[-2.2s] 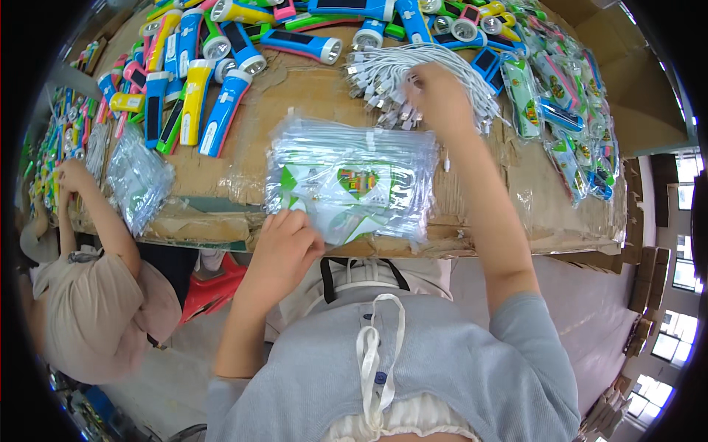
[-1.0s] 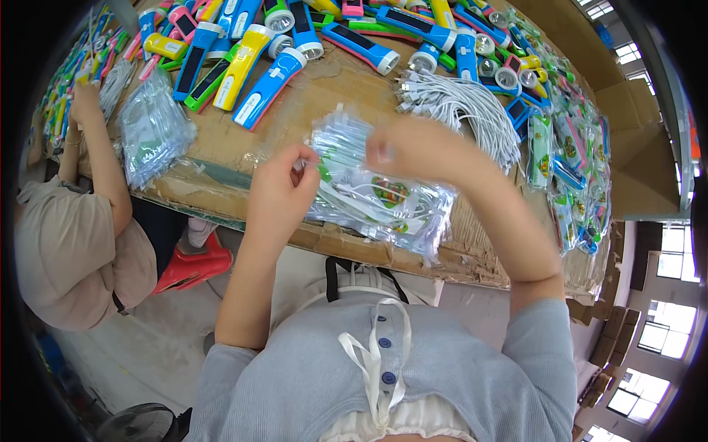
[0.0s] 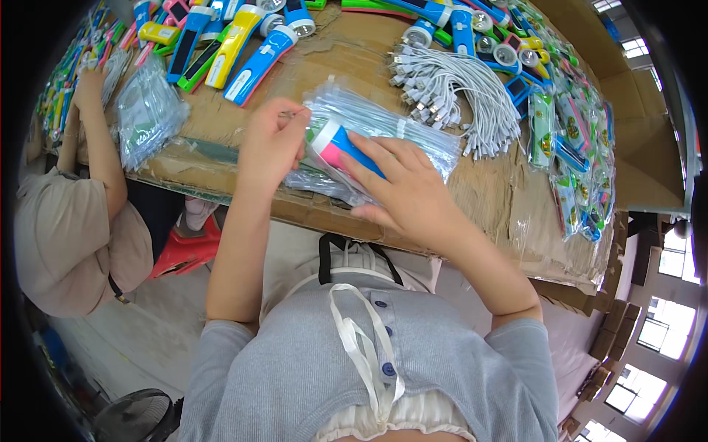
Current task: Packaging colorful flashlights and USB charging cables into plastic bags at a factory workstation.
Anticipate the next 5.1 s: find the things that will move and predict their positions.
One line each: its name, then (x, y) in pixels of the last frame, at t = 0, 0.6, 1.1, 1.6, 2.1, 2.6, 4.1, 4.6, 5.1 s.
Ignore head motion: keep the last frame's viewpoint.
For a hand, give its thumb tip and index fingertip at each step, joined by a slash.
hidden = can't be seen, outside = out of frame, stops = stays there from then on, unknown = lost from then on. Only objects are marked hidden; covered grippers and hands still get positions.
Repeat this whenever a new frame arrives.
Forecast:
blue and pink flashlight: (354, 157) (368, 166) (405, 179) (556, 203) stops
blue and yellow flashlight: (297, 14) (297, 14) (297, 14) (297, 14) (297, 14) (297, 14) (297, 14) (297, 14) (322, 37)
clear printed plastic bag: (352, 168) (380, 179) (425, 190) (557, 206) stops
clear printed plastic bag: hidden hidden hidden (366, 160) (364, 168) (376, 163) (364, 171) (351, 158) (354, 156)
white USB cable: hidden hidden hidden hidden hidden hidden (479, 112) (345, 194) (357, 187)
left hand: (308, 117)/(306, 118) (325, 114)/(316, 95) (420, 182)/(423, 174) (352, 143)/(361, 121) (351, 145)/(348, 136) (330, 141)/(329, 135) (306, 159)/(296, 148) (308, 135)/(302, 139) (308, 141)/(304, 142)
right hand: (368, 195)/(349, 151) (420, 188)/(424, 179) (459, 192)/(471, 186) (569, 220)/(578, 218) (371, 145)/(374, 134) (411, 168)/(415, 166) (534, 92)/(494, 94) (358, 203)/(380, 195) (328, 36)/(316, 19)

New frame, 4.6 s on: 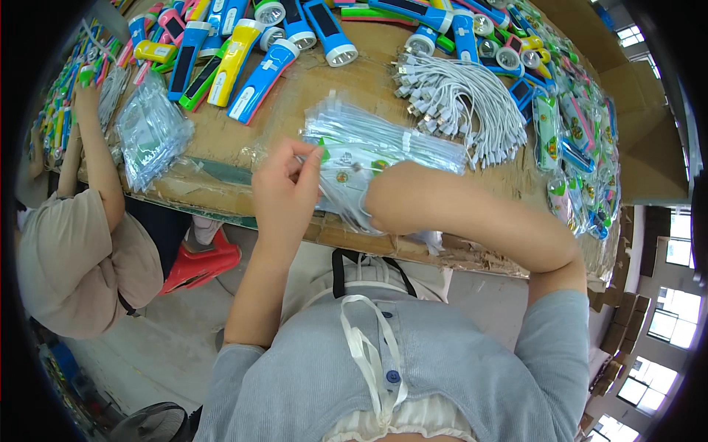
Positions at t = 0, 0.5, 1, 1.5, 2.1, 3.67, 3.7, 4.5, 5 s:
blue and yellow flashlight: (329, 31) (322, 49) (352, 172) (404, 175) (510, 202) (558, 213) stops
clear printed plastic bag: (363, 179) (372, 181) (357, 188) (403, 182) (511, 203) (559, 216) stops
clear printed plastic bag: hidden hidden hidden hidden (397, 177) (379, 185) (379, 184) (365, 187) (376, 184)
left hand: (316, 154)/(311, 158) (317, 159)/(313, 160) (319, 148)/(313, 154) (424, 186)/(427, 166) (389, 150)/(391, 147) (367, 168)/(367, 164) (368, 167)/(368, 164) (341, 245)/(334, 234) (333, 171)/(321, 155)
right hand: (370, 219)/(391, 209) (330, 47)/(317, 30) (373, 214)/(356, 159) (434, 202)/(434, 188) (554, 218)/(558, 222) (397, 159)/(412, 149) (389, 167)/(401, 156) (426, 115)/(432, 113) (504, 74)/(507, 73)

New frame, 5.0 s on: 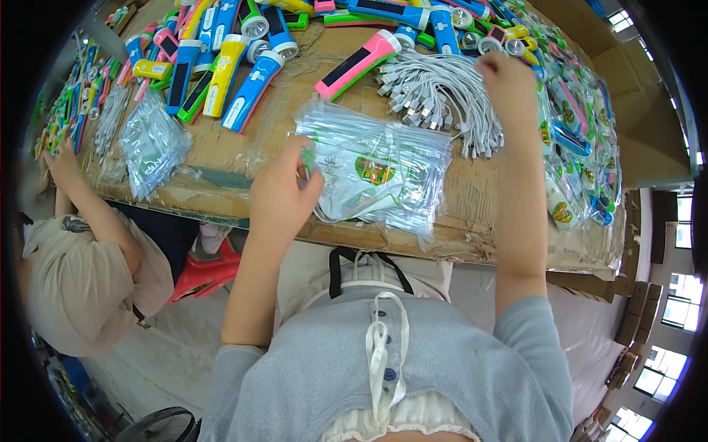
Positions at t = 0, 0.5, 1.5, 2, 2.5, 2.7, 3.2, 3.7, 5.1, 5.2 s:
pink and green flashlight: (356, 64) (356, 64) (318, 52) (338, 155) (407, 157) (431, 170) (542, 179) (558, 129) hidden hidden
clear printed plastic bag: (363, 179) (355, 170) (364, 173) (358, 174) (387, 162) (385, 172) (525, 182) (554, 131) hidden hidden
clear printed plastic bag: hidden hidden hidden hidden hidden hidden (382, 171) (382, 171) (366, 185) (366, 184)
white USB cable: (476, 66) (352, 196) (364, 178) hidden hidden hidden hidden hidden hidden hidden
bagged blue flashlight: (571, 140) (571, 140) (571, 140) (571, 140) (571, 140) (571, 140) (571, 140) (582, 122) stops
bagged green flashlight: (538, 118) (538, 118) (538, 118) (538, 118) (538, 118) (538, 118) (538, 118) (546, 90) hidden hidden
left hand: (320, 169)/(308, 155) (312, 130)/(311, 129) (314, 150)/(313, 148) (313, 131)/(310, 125) (343, 138)/(341, 119) (432, 182)/(436, 174) (344, 156)/(348, 140) (344, 168)/(348, 148) (362, 174)/(369, 164) (363, 174)/(369, 165)
right hand: (482, 62)/(486, 61) (380, 182)/(383, 173) (307, 54)/(323, 63) (368, 188)/(371, 123) (445, 179)/(440, 164) (449, 181)/(455, 163) (522, 202)/(545, 178) (545, 142)/(562, 132) (387, 173)/(385, 169) (386, 173)/(385, 169)

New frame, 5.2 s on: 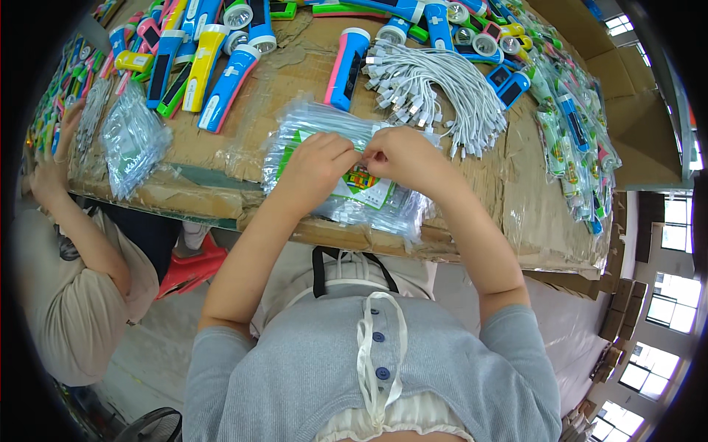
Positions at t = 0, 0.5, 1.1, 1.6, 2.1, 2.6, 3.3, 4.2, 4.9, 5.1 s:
blue and pink flashlight: (347, 69) (347, 69) (347, 69) (347, 69) (344, 57) (356, 115) (344, 169) (463, 161) (555, 170) (555, 170)
clear printed plastic bag: (352, 178) (344, 159) (352, 163) (343, 172) (344, 167) (338, 167) (350, 182) (476, 161) (557, 173) (557, 173)
white USB cable: hidden hidden (475, 63) (349, 194) (351, 192) hidden hidden hidden hidden hidden
left hand: (349, 167)/(355, 157) (328, 237)/(322, 229) (313, 175)/(305, 171) (305, 141)/(300, 136) (297, 151)/(296, 127) (303, 139)/(299, 116) (270, 134)/(267, 107) (376, 138)/(376, 130) (360, 153)/(361, 139) (359, 150)/(364, 139)
right hand: (372, 165)/(372, 161) (377, 137)/(381, 129) (475, 61)/(474, 57) (371, 188)/(365, 182) (322, 72)/(347, 33) (344, 150)/(357, 76) (397, 176)/(398, 158) (544, 156)/(550, 157) (384, 156)/(394, 146) (372, 154)/(379, 146)

